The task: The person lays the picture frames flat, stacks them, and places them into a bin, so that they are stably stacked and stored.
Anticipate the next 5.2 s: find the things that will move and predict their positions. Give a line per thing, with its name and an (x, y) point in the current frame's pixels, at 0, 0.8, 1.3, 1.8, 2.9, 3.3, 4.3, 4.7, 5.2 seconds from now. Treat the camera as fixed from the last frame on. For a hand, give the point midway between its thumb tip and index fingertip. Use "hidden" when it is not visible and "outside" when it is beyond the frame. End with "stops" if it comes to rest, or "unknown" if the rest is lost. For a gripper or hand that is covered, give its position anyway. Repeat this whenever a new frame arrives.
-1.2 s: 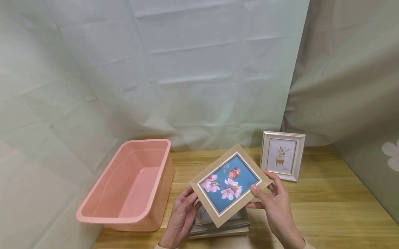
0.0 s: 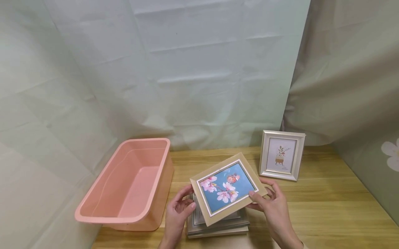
tan picture frame with butterfly and blossoms: (227, 189) (220, 196) (220, 197) (219, 201) stops
left hand: (187, 195) (187, 209) stops
right hand: (246, 186) (239, 202) (238, 205) (236, 208) (233, 210) (234, 210) (235, 209) (267, 185) (303, 151)

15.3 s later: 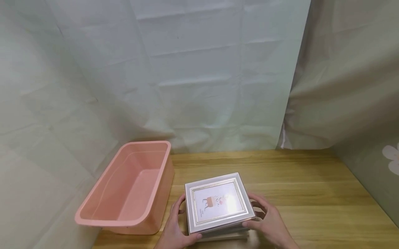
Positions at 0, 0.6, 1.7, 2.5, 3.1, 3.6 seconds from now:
pink plastic bin: (129, 187) (129, 187) (129, 187) (129, 187) (130, 185) (135, 170)
left hand: (186, 215) (187, 216) (188, 216) (135, 206) (120, 212) (112, 204)

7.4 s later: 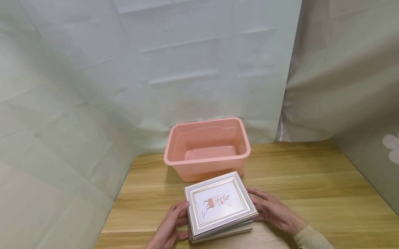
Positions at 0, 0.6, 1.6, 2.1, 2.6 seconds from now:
white picture frame with potted plant print: (219, 203) (223, 203) (222, 212) (224, 215) (226, 212)
stack of silver and cream picture frames: (223, 232) (227, 233) (238, 242) (247, 244) (245, 246)
left hand: (180, 204) (191, 207) (193, 218) (190, 218) (180, 215)
right hand: (242, 195) (244, 194) (242, 200) (246, 205) (250, 204)

